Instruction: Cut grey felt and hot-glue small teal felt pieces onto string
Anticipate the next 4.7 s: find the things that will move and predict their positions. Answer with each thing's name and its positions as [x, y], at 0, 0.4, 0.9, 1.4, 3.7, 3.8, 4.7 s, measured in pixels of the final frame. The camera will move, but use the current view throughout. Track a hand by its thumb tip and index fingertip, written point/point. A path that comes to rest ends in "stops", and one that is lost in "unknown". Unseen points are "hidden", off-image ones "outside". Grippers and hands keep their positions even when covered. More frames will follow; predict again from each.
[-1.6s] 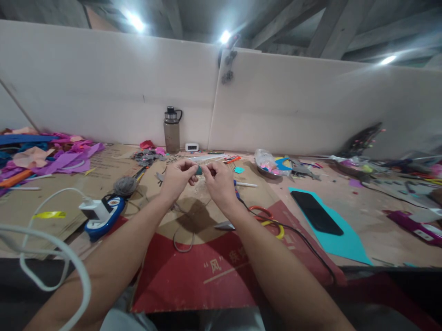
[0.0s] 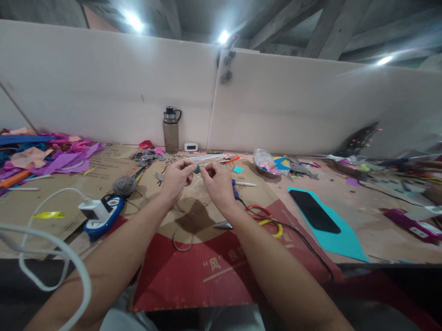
small teal felt piece: [197, 169] [198, 170] [204, 172] [202, 174] [182, 160] [182, 160] [186, 161]
blue hot glue gun: [235, 191] [235, 191] hidden hidden [227, 175] [230, 166] [210, 167]
grey yarn string: [182, 230] [183, 229] [184, 227] [184, 228] [177, 221] [176, 221] [179, 224]
left hand: [198, 165]/[195, 167] [200, 166]/[197, 168] [199, 164]/[201, 169] [205, 171]/[206, 171] [180, 158]/[181, 159] [180, 158]/[180, 160] [185, 158]/[183, 161]
right hand: [202, 168]/[203, 173] [202, 167]/[205, 171] [206, 168]/[207, 172] [206, 172]/[205, 174] [226, 181]/[226, 179] [227, 174]/[226, 172] [209, 176]/[207, 169]

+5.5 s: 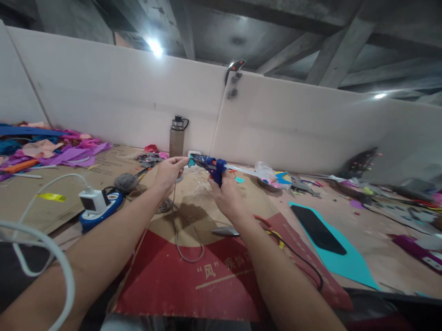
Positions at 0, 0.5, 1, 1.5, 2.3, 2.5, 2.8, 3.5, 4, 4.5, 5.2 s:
small teal felt piece: [191, 163] [192, 162] [194, 163] [198, 166] [204, 171] [205, 170] [204, 172] [206, 176] [207, 178] [206, 179] [206, 182]
blue hot glue gun: [213, 167] [214, 166] [221, 165] [221, 190] hidden hidden hidden hidden hidden hidden hidden
grey yarn string: [176, 225] [176, 226] [175, 225] [177, 222] [192, 235] [192, 236] [191, 235] stops
left hand: [191, 159]/[189, 162] [191, 159]/[188, 162] [193, 161]/[191, 163] [194, 163]/[194, 164] [204, 168]/[202, 170] [203, 167]/[202, 168] [205, 167]/[203, 170] [209, 174]/[205, 176] [207, 177]/[205, 180] stops
right hand: [212, 178]/[211, 168] [212, 177]/[211, 167] [216, 175]/[216, 171] [225, 182]/[228, 187] [208, 172]/[207, 174] [207, 172]/[206, 176] [206, 174]/[206, 179] [210, 173]/[208, 173] [210, 173]/[209, 175] [210, 175]/[210, 179] [209, 178]/[209, 180]

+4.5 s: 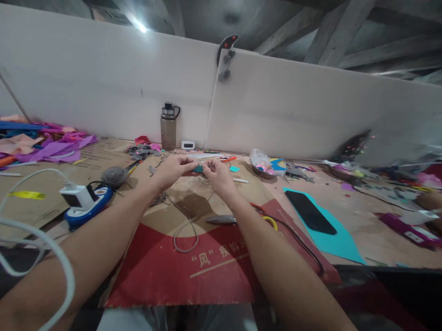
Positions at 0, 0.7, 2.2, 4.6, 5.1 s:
small teal felt piece: [198, 169] [198, 172] [185, 159] stops
grey yarn string: [186, 223] [185, 224] [187, 224] [172, 209] [171, 210]
left hand: [201, 164]/[201, 168] [200, 167]/[200, 171] [185, 155]/[183, 155] stops
right hand: [202, 165]/[203, 169] [201, 168]/[202, 170] [197, 172]/[195, 175] unknown

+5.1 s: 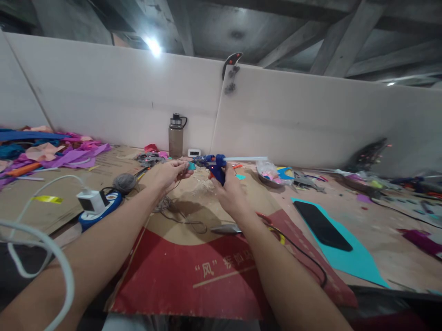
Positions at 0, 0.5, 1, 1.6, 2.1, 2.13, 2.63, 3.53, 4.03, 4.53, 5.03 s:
small teal felt piece: [192, 166] [193, 168] [192, 167] [191, 167] [192, 166] [192, 166] [192, 168] [197, 171] [200, 172] stops
blue hot glue gun: [214, 165] [213, 165] [213, 165] [212, 165] [213, 165] [213, 165] [213, 166] [237, 196] stops
grey yarn string: [177, 217] [178, 217] [177, 218] [177, 218] [177, 219] [177, 219] [177, 219] [178, 210] [191, 224] [195, 227] [195, 228]
left hand: [192, 163]/[190, 166] [193, 163]/[191, 167] [193, 163]/[190, 166] [192, 162]/[190, 166] [192, 162]/[190, 165] [192, 162]/[190, 165] [192, 163]/[190, 167] [193, 167]/[194, 169] [200, 171]/[201, 172] [202, 173]/[204, 171] [204, 171]/[202, 173]
right hand: [214, 178]/[214, 166] [214, 178]/[214, 166] [214, 179]/[213, 167] [214, 179]/[214, 165] [214, 179]/[213, 166] [214, 179]/[213, 165] [214, 179]/[214, 166] [220, 175]/[222, 177] [206, 177]/[209, 174] [208, 172]/[207, 176] [207, 173]/[206, 177]

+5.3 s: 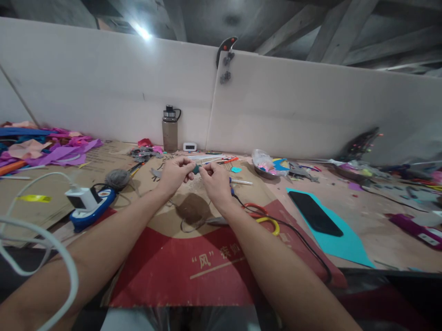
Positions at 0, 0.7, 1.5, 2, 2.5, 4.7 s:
small teal felt piece: [196, 169] [197, 169] [202, 170] [201, 171] [202, 173] [184, 155]
blue hot glue gun: [232, 189] hidden hidden hidden hidden [224, 159]
left hand: [197, 164]/[195, 166] [199, 164]/[196, 166] [200, 164]/[200, 168] [201, 167]/[199, 170] [204, 169]/[201, 171] [183, 154]/[180, 155]
right hand: [201, 168]/[201, 172] [201, 166]/[202, 173] [205, 167]/[207, 169] [202, 169]/[203, 170] [204, 169]/[204, 170] [222, 172]/[221, 168]

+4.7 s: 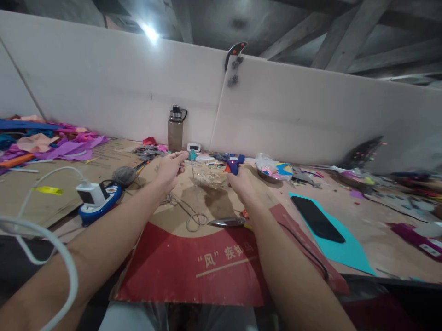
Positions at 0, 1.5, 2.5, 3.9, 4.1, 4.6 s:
small teal felt piece: [192, 155] [194, 158] [190, 154] [207, 167] stops
blue hot glue gun: [230, 161] [219, 161] [226, 164] [238, 191] stops
left hand: [191, 154]/[188, 154] [194, 154]/[190, 156] [187, 152]/[185, 153] [208, 166]/[207, 165] stops
right hand: [228, 173]/[227, 169] [212, 172]/[213, 164] [219, 174]/[221, 169] [211, 171]/[211, 172] [211, 171]/[212, 171] [210, 167]/[210, 169]

